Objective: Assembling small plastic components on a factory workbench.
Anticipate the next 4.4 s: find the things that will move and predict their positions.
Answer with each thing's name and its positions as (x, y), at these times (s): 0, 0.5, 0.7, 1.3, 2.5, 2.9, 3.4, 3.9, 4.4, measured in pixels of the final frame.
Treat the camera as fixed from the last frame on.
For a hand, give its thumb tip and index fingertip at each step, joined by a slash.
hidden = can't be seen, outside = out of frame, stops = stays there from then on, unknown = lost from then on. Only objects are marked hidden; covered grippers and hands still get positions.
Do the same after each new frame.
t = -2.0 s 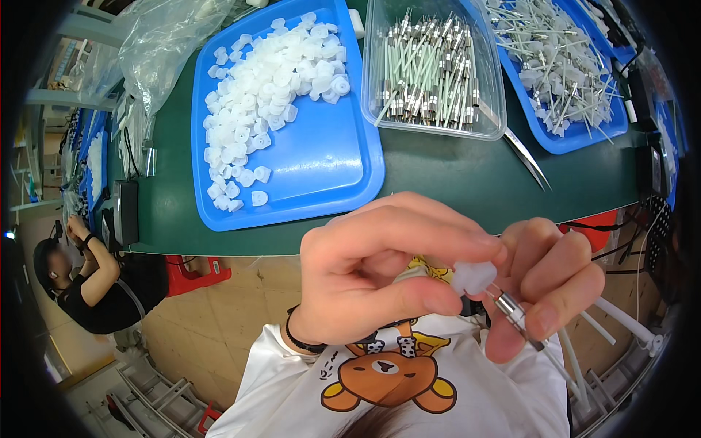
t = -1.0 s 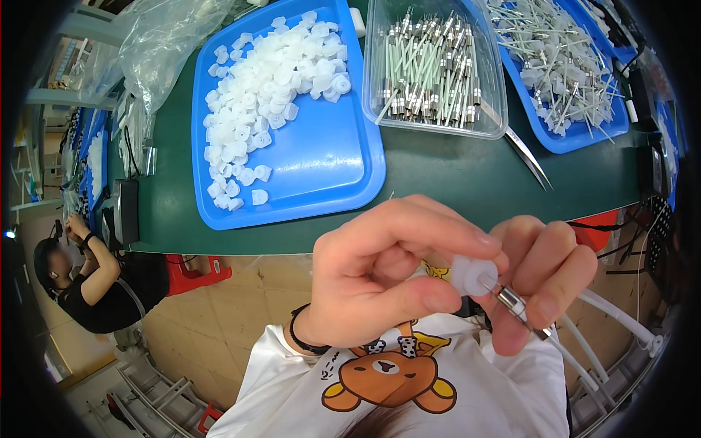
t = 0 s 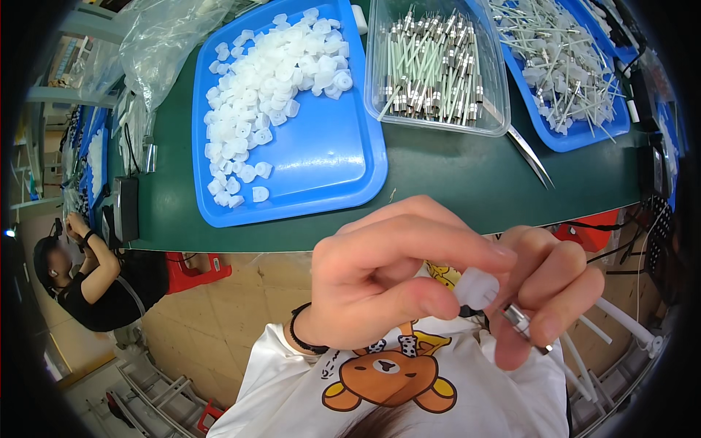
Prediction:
translucent white plastic cap: (476, 289) (477, 291) (474, 292) (466, 291) (489, 293) (488, 234) (492, 258) (480, 261) (477, 272)
metal connector with pale green stem: (535, 335) (529, 333) (533, 327) (523, 334) (529, 320) (534, 214) (523, 212) (516, 223) (514, 239)
left hand: (435, 310)/(475, 252) (441, 314)/(478, 256) (429, 311)/(481, 255) (425, 319)/(478, 255) (467, 339)/(491, 264) (473, 283)/(468, 202) (468, 274)/(473, 225) (455, 258)/(459, 232) (456, 256)/(462, 239)
right hand: (461, 365)/(521, 335) (467, 363)/(516, 336) (481, 353)/(518, 330) (469, 361)/(509, 333) (470, 347)/(515, 308) (520, 235)/(520, 227) (528, 213)/(495, 224) (514, 222)/(491, 218) (505, 244)/(491, 241)

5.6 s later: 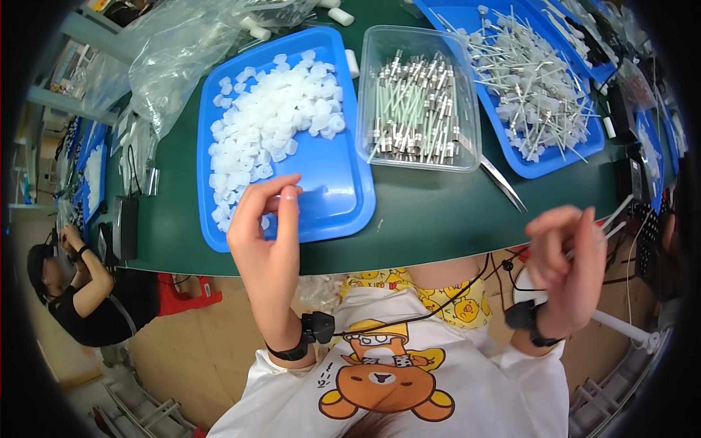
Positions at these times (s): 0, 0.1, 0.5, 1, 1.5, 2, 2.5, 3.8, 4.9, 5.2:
translucent white plastic cap: hidden hidden hidden (291, 146) (278, 162) (441, 265) (440, 269) (448, 287) (452, 299) (459, 296)
metal connector with pale green stem: hidden (554, 239) (506, 248) (491, 239) (490, 223) (519, 254) (533, 283) (517, 303) (495, 340) (502, 335)
metal connector with pale green stem: hidden hidden hidden hidden (508, 242) (537, 266) hidden (537, 313) (524, 364) (531, 362)
left hand: (293, 194)/(294, 183) (282, 191)/(281, 181) (273, 172)/(264, 162) (288, 150)/(276, 158) (281, 173)/(269, 172) (435, 288)/(438, 235) (445, 304)/(430, 247) (445, 312)/(419, 259) (453, 315)/(423, 288) (459, 315)/(422, 287)
right hand: (589, 200)/(535, 220) (556, 206)/(506, 226) (516, 188)/(483, 232) (503, 190)/(475, 241) (499, 212)/(463, 223) (488, 267)/(493, 233) (499, 294)/(532, 281) (483, 309)/(517, 288) (467, 333)/(505, 337) (471, 326)/(508, 330)

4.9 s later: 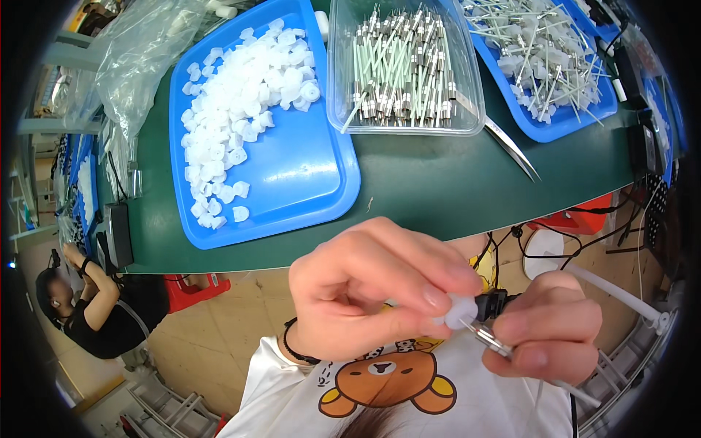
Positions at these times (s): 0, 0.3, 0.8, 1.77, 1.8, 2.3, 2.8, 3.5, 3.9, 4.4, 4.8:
translucent white plastic cap: (460, 311) (470, 307) (457, 311) (459, 309) (459, 310) (459, 315) (454, 318) (475, 336) (463, 310) (473, 282) (478, 272)
metal connector with pale green stem: (510, 353) (520, 345) (512, 345) (516, 341) (516, 342) (506, 356) (501, 352) (507, 364) (508, 323) (519, 255) (508, 236)
metal connector with pale green stem: (542, 383) (550, 379) (560, 376) (551, 371) (551, 372) (549, 387) (557, 384) (548, 393) (566, 361) (550, 264) (541, 245)
left hand: (461, 327)/(421, 299) (468, 329)/(419, 299) (455, 336)/(419, 297) (458, 332)/(418, 316) (458, 332)/(418, 316) (456, 337)/(425, 306) (445, 336)/(424, 302) (459, 351)/(450, 340) (451, 324)/(443, 294) (454, 297)/(459, 254) (449, 285)/(461, 247)
right hand: (479, 337)/(524, 358) (483, 328)/(528, 347) (481, 338)/(519, 348) (476, 323)/(526, 339) (477, 322)/(527, 339) (469, 346)/(512, 364) (471, 345)/(507, 354) (468, 361)/(512, 368) (466, 326)/(503, 315) (479, 277)/(497, 243) (501, 254)/(490, 225)

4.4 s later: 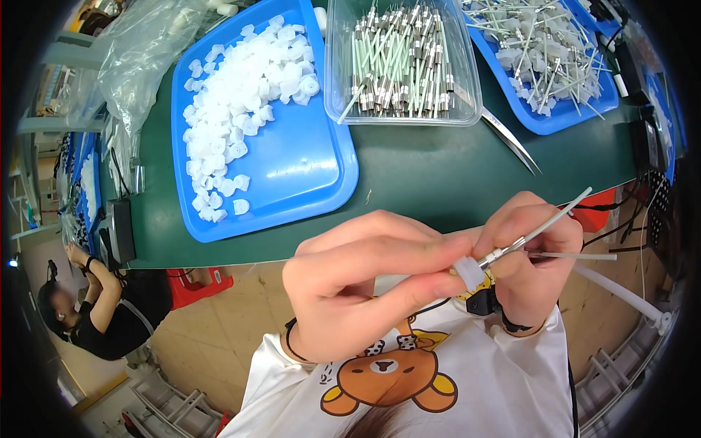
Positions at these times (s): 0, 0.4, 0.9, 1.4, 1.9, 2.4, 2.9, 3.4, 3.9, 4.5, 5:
metal connector with pale green stem: (516, 245) (504, 226) (495, 230) (509, 244) hidden hidden hidden hidden hidden hidden hidden
translucent white plastic cap: hidden hidden hidden hidden hidden (242, 183) (302, 218) (402, 270) (449, 288) (444, 304) (438, 303)
metal connector with pale green stem: (548, 255) (538, 235) (532, 235) (553, 244) (603, 246) (537, 239) (539, 229) (549, 285) (552, 347) (519, 355) (510, 350)
left hand: (450, 288)/(453, 244) (444, 276)/(455, 236) (435, 264)/(447, 237) (436, 270)/(454, 235) (303, 219)/(310, 201) (236, 191)/(226, 181) (314, 234)/(295, 195) (410, 295)/(386, 244) (427, 319)/(439, 250) (421, 347)/(440, 259) (420, 339)/(441, 259)
right hand: (475, 269)/(492, 234) (496, 245)/(485, 216) (495, 243)/(476, 221) (514, 250)/(510, 227) (593, 199)/(569, 171) (556, 226)/(518, 242) (573, 215)/(516, 220) (540, 296)/(544, 266) (475, 362)/(525, 318) (469, 363)/(505, 323) (459, 357)/(493, 315)

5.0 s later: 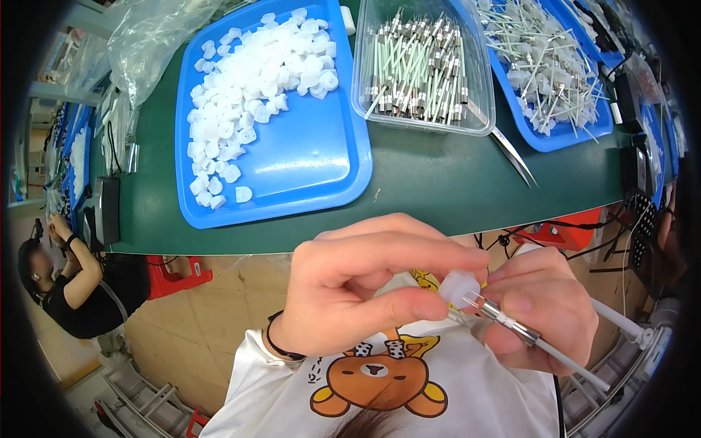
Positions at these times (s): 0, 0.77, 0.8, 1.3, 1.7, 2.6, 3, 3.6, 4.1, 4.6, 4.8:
translucent white plastic cap: (459, 290) (452, 298) (451, 298) (458, 300) (471, 317) (473, 289) hidden hidden hidden hidden hidden
metal connector with pale green stem: (524, 333) (516, 340) (515, 340) (515, 341) (512, 346) (502, 254) (599, 104) hidden hidden hidden hidden
bunch of metal connectors with pale green stems: hidden hidden hidden hidden hidden hidden hidden hidden (397, 21) (425, 55) (421, 47)
left hand: (449, 322)/(457, 252) (434, 320)/(451, 264) (434, 321)/(451, 265) (447, 339)/(457, 269) (455, 348)/(464, 290) (451, 285)/(458, 256) (385, 217)/(381, 162) (247, 162)/(238, 145) (248, 166)/(241, 151) stops
right hand: (472, 345)/(512, 298) (468, 362)/(501, 309) (468, 363)/(500, 310) (467, 365)/(502, 311) (457, 348)/(488, 317) (492, 267)/(482, 265) (596, 124)/(612, 86) (454, 42)/(436, 23) (428, 23)/(424, 15) (469, 61)/(453, 55) (468, 59)/(452, 53)

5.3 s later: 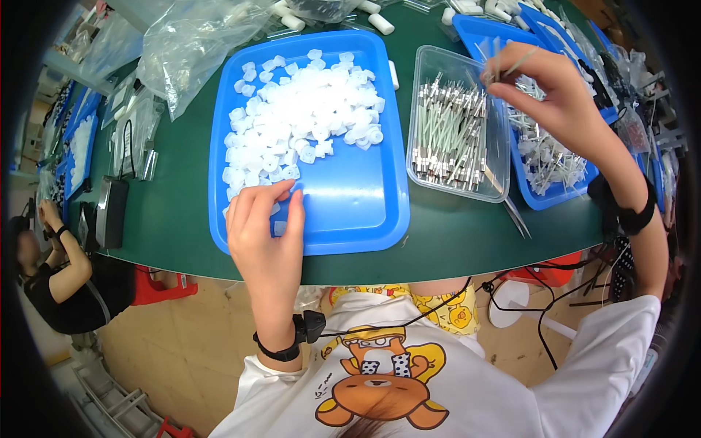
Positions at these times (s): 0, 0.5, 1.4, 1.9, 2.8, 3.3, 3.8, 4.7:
bunch of metal connectors with pale green stems: (498, 70) (558, 152) (536, 196) (563, 238) (548, 331) (536, 330) (539, 334) (533, 331)
translucent white plastic cap: (290, 172) (291, 172) (337, 192) (471, 248) (498, 304) (487, 305) (489, 309) (485, 311)
left hand: (288, 199)/(285, 187) (291, 188)/(281, 170) (334, 203)/(330, 178) (464, 251)/(466, 223) (489, 330)/(479, 292) (473, 326)/(484, 284) (470, 332)/(489, 283) (479, 332)/(475, 287)
right hand: (503, 91)/(498, 84) (569, 139)/(548, 130) (537, 175)/(535, 186) (554, 250)/(544, 229) (472, 343)/(511, 312) (471, 348)/(503, 314) (467, 345)/(507, 313) (467, 351)/(503, 316)

